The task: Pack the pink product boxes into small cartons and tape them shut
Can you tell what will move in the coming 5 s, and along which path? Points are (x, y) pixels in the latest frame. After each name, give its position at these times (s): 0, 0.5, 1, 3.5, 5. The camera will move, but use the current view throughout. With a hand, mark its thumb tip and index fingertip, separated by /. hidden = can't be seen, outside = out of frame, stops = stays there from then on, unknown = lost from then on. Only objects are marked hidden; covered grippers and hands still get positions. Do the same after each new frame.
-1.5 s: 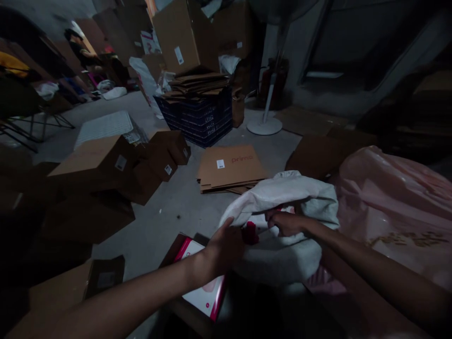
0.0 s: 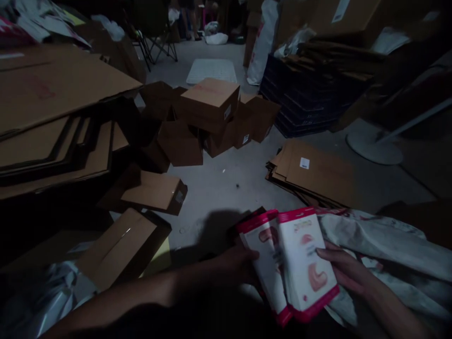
bundle of pink and white product boxes: (307, 261) (273, 258) (268, 258) (253, 224) hidden
small brown carton: (247, 240) (247, 240) (247, 240) (257, 239) (261, 238)
left hand: (258, 259)/(266, 256) (257, 267)/(257, 268) (251, 274)/(264, 234) unknown
right hand: (315, 252)/(303, 245) (278, 253)/(276, 224) (276, 266)/(272, 236) (260, 241)/(256, 234) (251, 237)/(247, 227)

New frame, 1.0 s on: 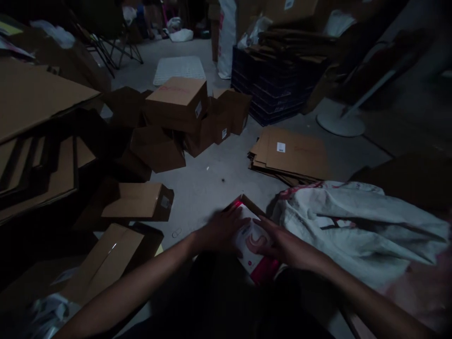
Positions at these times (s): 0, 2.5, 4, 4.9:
bundle of pink and white product boxes: (254, 241) (239, 214) hidden hidden
small brown carton: (254, 243) (248, 228) (252, 225) (251, 231)
right hand: (260, 246)/(256, 221) (248, 228)/(244, 222) (240, 226)/(235, 218) (256, 244)/(254, 244)

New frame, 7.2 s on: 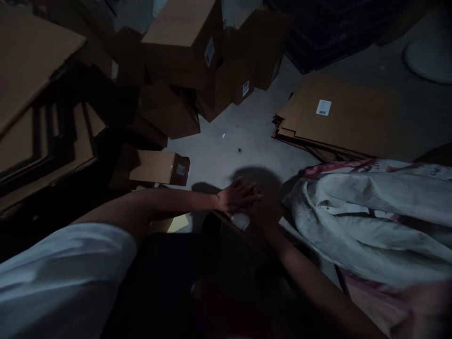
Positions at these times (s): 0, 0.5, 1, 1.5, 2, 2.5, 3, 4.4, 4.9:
small brown carton: (249, 215) (248, 213) (249, 210) (249, 213) (248, 210) (246, 212) (247, 211) (244, 205) (244, 209)
left hand: (247, 218)/(260, 201) (248, 210)/(260, 201) (239, 219)/(256, 202) (244, 224)/(254, 202) (241, 225)/(254, 203) (240, 222)/(254, 204) (245, 218)/(248, 193) (234, 215)/(245, 193) (233, 215)/(244, 198)
right hand: (246, 203)/(250, 190) (246, 242)/(245, 230) (256, 224)/(256, 214) (251, 210)/(261, 196) (252, 209)/(258, 196) (248, 213)/(258, 201) (246, 213)/(255, 204) unknown

